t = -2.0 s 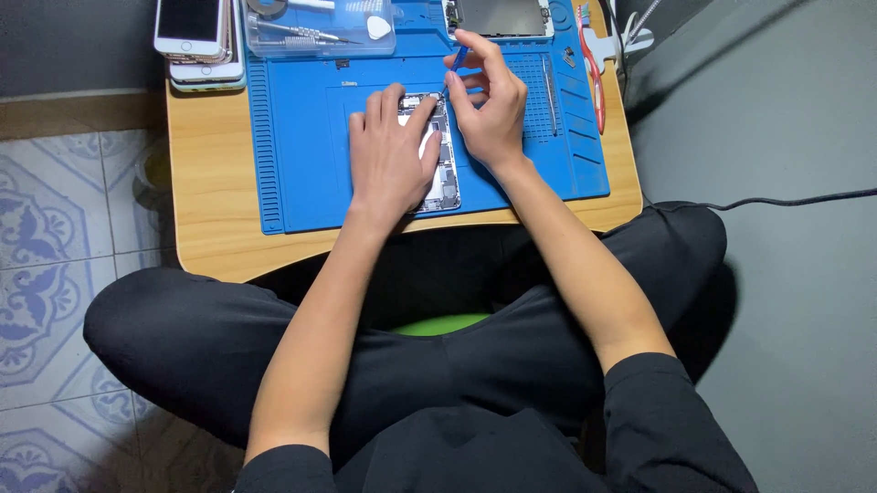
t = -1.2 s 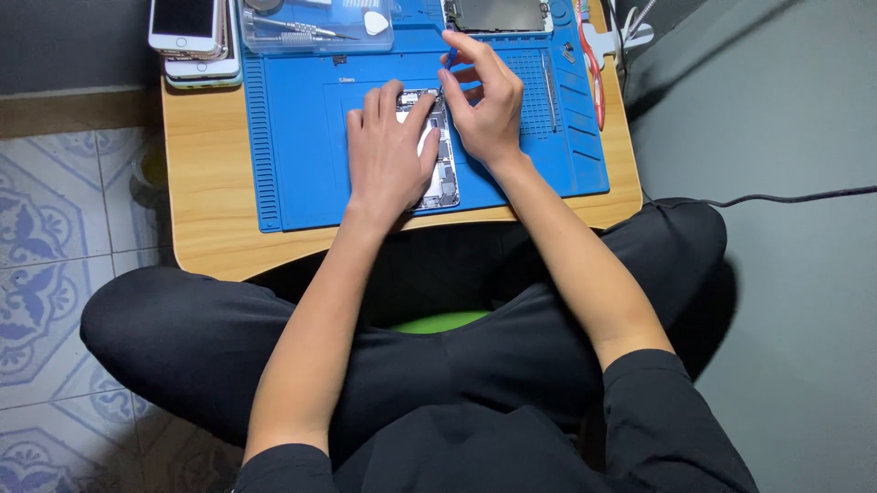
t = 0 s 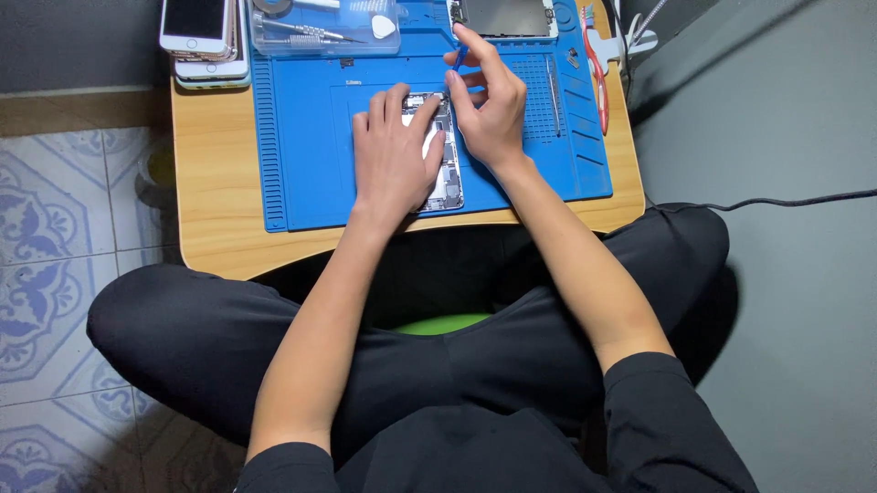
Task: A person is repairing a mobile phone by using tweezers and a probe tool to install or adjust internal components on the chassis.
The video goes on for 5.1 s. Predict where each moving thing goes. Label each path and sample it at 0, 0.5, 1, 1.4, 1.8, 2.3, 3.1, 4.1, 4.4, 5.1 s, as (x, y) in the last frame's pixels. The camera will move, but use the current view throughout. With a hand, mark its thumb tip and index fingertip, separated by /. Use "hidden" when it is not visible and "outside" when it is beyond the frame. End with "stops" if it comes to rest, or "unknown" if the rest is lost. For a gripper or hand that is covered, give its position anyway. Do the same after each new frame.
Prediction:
blue precision screwdriver: (456, 64) (463, 70) (454, 61) outside (300, 8) (302, 17) stops
metal tweezers: (554, 96) (554, 96) (554, 96) (554, 96) (554, 96) (554, 96) (553, 80) (509, 80) (515, 69) (505, 77)
left hand: (440, 130)/(431, 97) (435, 125)/(433, 107) (427, 117)/(429, 116) (426, 131)/(427, 126) (425, 137)/(422, 129) (427, 130)/(431, 129) (439, 121)/(436, 123) (432, 127)/(433, 129) (434, 121)/(435, 119) (443, 125)/(442, 123)
right hand: (446, 72)/(457, 25) (452, 79)/(474, 28) (465, 53)/(472, 22) outside (320, 15)/(311, 3) (359, 11)/(352, 3) (548, 85)/(559, 61) (507, 84)/(494, 61) (497, 84)/(502, 85) (477, 93)/(477, 95)

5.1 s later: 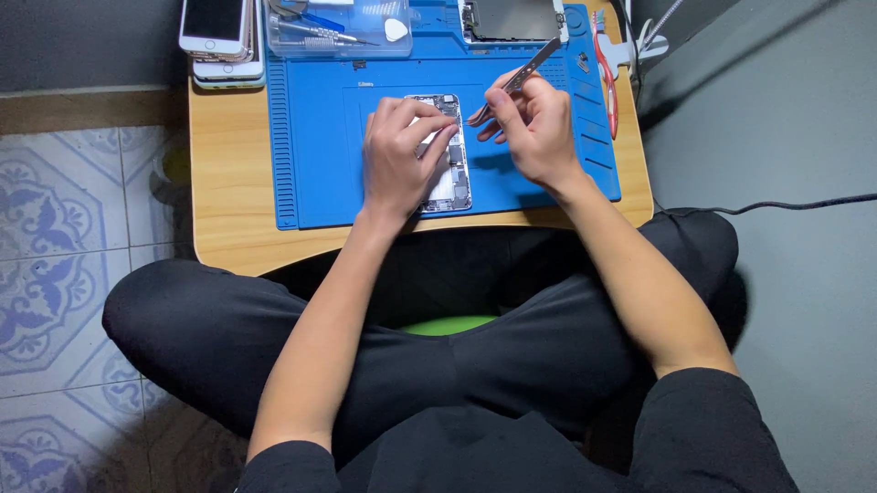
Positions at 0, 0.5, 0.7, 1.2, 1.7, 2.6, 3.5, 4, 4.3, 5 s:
metal tweezers: (518, 79) (506, 86) (505, 87) (506, 85) (504, 87) (506, 55) (497, 52) (553, 60) (573, 52) (572, 88)
left hand: (454, 127)/(453, 125) (454, 128)/(454, 127) (455, 127)/(455, 126) (457, 131)/(455, 118) (456, 133)/(455, 121) (439, 125)/(436, 119) (435, 133)/(437, 126) (435, 131)/(435, 119) (439, 132)/(438, 129) (438, 132)/(435, 131)
right hand: (489, 95)/(489, 97) (479, 99)/(478, 101) (478, 101)/(475, 102) (481, 96)/(478, 104) (478, 99)/(477, 107) (482, 56)/(483, 52) (476, 56)/(478, 52) (529, 52)/(531, 42) (569, 78)/(566, 66) (567, 92)/(569, 80)

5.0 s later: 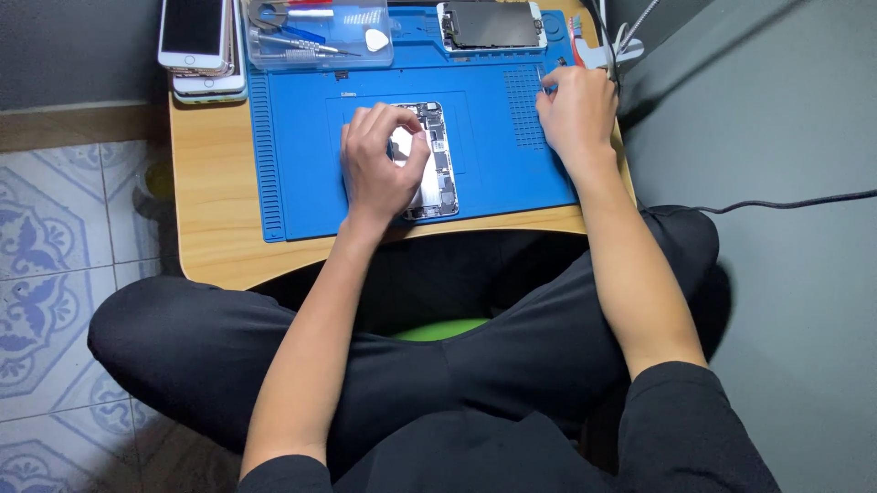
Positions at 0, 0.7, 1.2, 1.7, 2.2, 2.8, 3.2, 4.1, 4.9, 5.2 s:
blue precision screwdriver: (299, 33) (299, 33) (299, 33) (375, 2) (470, 71) (432, 76) stops
metal tweezers: (551, 88) (544, 96) (539, 103) stops
left hand: (420, 135)/(418, 133) (422, 141)/(424, 128) (407, 133)/(408, 127) (413, 133)/(409, 130) (416, 135)/(418, 133) (433, 137)/(422, 104) stops
right hand: (547, 91)/(549, 80) (473, 47)/(473, 46) (324, 31)/(337, 22) (384, 8)/outside (466, 77)/(478, 51) (430, 90)/(442, 49) (429, 90)/(439, 52) (421, 77)/(430, 65) (425, 76)/(413, 53) (426, 73)/(417, 39)

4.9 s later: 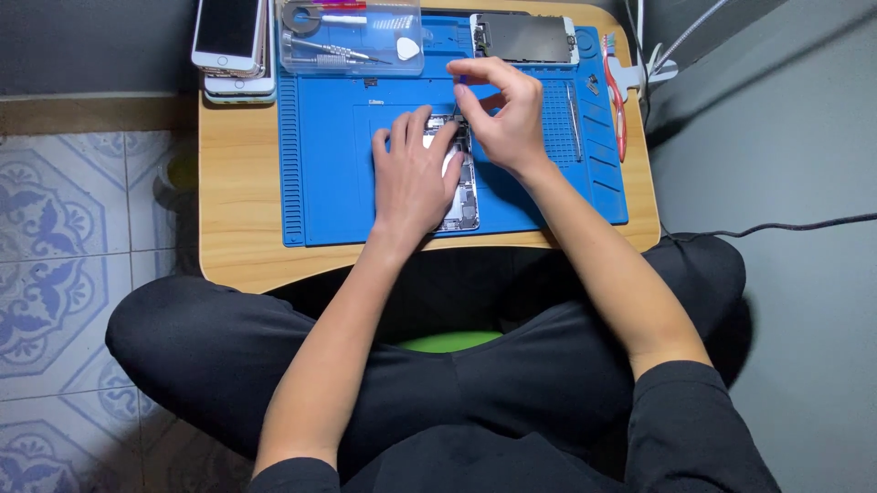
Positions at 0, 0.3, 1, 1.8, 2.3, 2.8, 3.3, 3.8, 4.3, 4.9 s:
blue precision screwdriver: (459, 90) (461, 88) (460, 92) (460, 91) (461, 88) (472, 84) (469, 82) (467, 79) (345, 13) (333, 25)
left hand: (459, 154)/(450, 125) (458, 153)/(454, 121) (459, 154)/(456, 123) (457, 153)/(459, 122) (460, 152)/(462, 126) (461, 152)/(459, 129) (450, 134)/(445, 125) (444, 130)/(442, 131) (446, 153)/(442, 146) (447, 154)/(439, 147)
right hand: (457, 89)/(447, 66) (458, 86)/(452, 53) (461, 92)/(448, 63) (457, 91)/(451, 64) (456, 95)/(457, 54) (464, 88)/(476, 45) (458, 93)/(478, 42) (455, 86)/(476, 38) (344, 15)/(344, 6) (353, 25)/(350, 15)

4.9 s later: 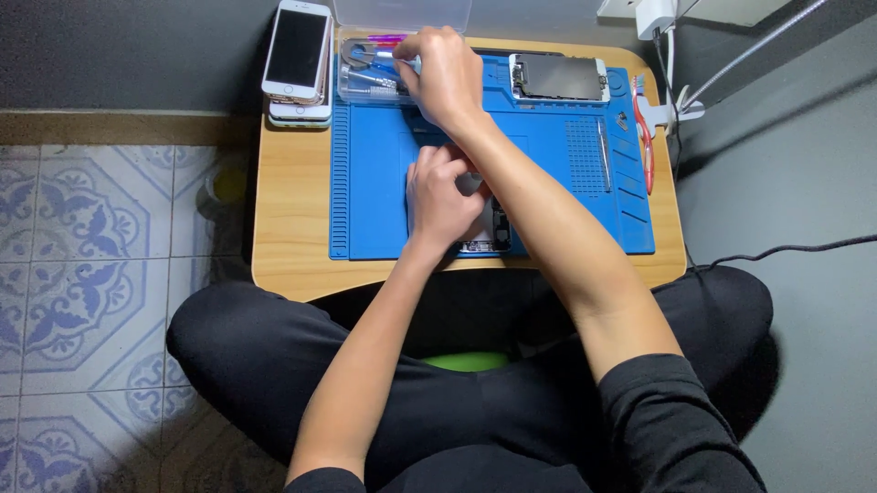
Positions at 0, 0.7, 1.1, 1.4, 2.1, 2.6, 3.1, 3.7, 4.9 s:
metal tweezers: (604, 156) (604, 143) (563, 158) (561, 141) (558, 139) (557, 139) (536, 104) (523, 110) (542, 169)
left hand: (483, 184)/(476, 177) (488, 174)/(488, 177) (487, 165)/(489, 158) (488, 165)/(490, 158) (495, 167)/(499, 165) (495, 167)/(498, 160) (484, 182)/(487, 172) (485, 180)/(488, 173) (485, 184)/(488, 160)
right hand: (405, 64)/(403, 56) (594, 141)/(604, 131) (575, 130)/(565, 124) (537, 141)/(540, 128) (523, 135)/(515, 154) (520, 134)/(514, 154) (505, 100)/(506, 108) (497, 104)/(500, 104) (516, 154)/(517, 155)

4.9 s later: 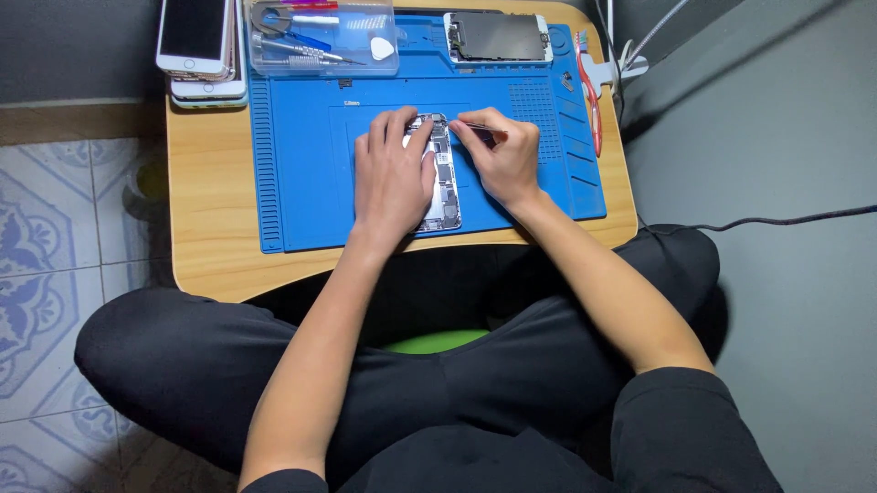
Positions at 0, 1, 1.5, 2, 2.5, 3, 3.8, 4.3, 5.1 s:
metal tweezers: (480, 131) (472, 134) (476, 133) (486, 76) (478, 78) (476, 82) (478, 80) (477, 80) (485, 110)
small metal bracket: hidden (439, 120) (440, 119) (439, 94) (432, 87) stops
right hand: (456, 118)/(457, 120) (452, 122)/(453, 129) (455, 116)/(456, 125) (467, 67)/(466, 85) (452, 76)/(453, 87) (451, 78)/(451, 88) (454, 74)/(453, 82) (450, 76)/(451, 81) (481, 113)/(486, 107)

